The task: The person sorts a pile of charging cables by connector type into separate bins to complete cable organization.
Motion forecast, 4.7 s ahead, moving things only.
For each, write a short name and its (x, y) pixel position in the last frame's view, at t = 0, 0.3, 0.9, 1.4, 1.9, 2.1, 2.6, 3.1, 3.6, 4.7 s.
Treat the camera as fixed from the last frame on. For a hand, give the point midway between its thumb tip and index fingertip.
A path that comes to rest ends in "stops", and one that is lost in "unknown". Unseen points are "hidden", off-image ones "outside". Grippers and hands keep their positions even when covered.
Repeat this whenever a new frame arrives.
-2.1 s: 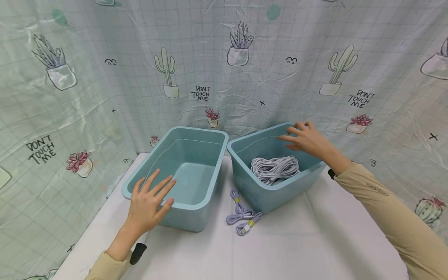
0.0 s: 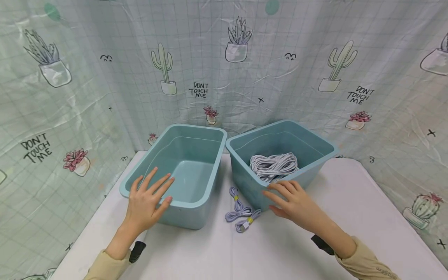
purple cable bundle with yellow tie: (249, 221) (249, 221) (249, 221) (249, 221) (241, 227) (242, 227) (239, 228) (234, 223) (232, 215) (231, 178)
right hand: (265, 201) (252, 212) (243, 226) (242, 228) (241, 226) (241, 226) (239, 227) (236, 224) (234, 213) (234, 175)

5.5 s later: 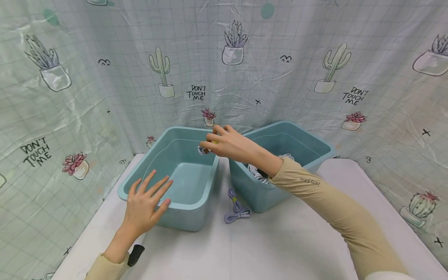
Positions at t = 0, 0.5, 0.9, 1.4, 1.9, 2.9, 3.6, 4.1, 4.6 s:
purple cable bundle with yellow tie: (204, 150) (189, 139) (178, 136) (179, 145) (192, 187) stops
right hand: (206, 149) (189, 137) (179, 134) (174, 134) (184, 134) (216, 157) (228, 191) (228, 211) (227, 222)

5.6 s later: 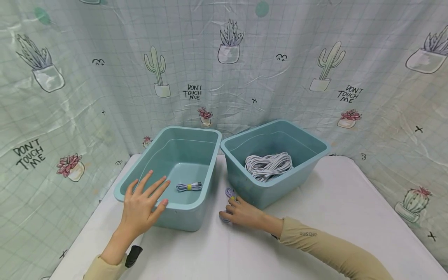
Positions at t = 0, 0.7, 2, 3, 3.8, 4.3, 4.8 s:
purple cable bundle: (226, 219) (225, 218) (221, 188) (206, 158) (184, 136) (177, 131) (167, 132)
right hand: (224, 217) (223, 212) (221, 189) (204, 161) (179, 138) (173, 133) (164, 134)

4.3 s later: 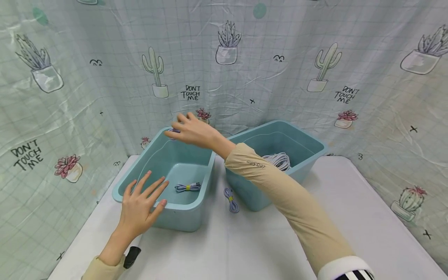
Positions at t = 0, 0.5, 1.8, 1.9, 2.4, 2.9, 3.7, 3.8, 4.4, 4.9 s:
purple cable bundle: (175, 131) (165, 132) (177, 175) stops
purple cable bundle with yellow tie: (231, 200) (231, 200) (231, 200) (231, 200) (231, 200) (231, 200) (231, 200) (231, 200) (231, 200) (225, 190)
right hand: (171, 133) (162, 134) (197, 142) (200, 144) (217, 156) (227, 176) (229, 202) (228, 206) stops

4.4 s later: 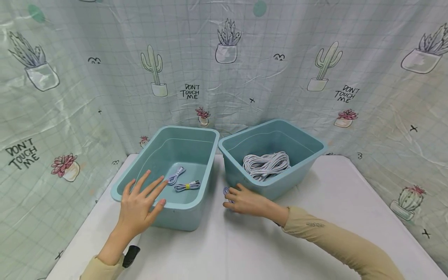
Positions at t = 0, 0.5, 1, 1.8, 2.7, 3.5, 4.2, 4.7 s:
purple cable bundle with yellow tie: (227, 192) (227, 192) (228, 192) (226, 206) (222, 212) (222, 203) (223, 185) (220, 169)
right hand: (228, 209) (228, 208) (226, 208) (221, 217) (218, 216) (217, 210) (218, 197) (214, 179)

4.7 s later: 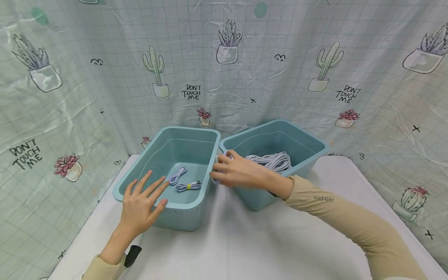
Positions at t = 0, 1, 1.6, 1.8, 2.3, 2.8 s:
purple cable bundle with yellow tie: (221, 169) (201, 137) (187, 129) (184, 127) (178, 123) (180, 177)
right hand: (215, 179) (195, 149) (179, 139) (175, 139) (167, 137) (174, 143)

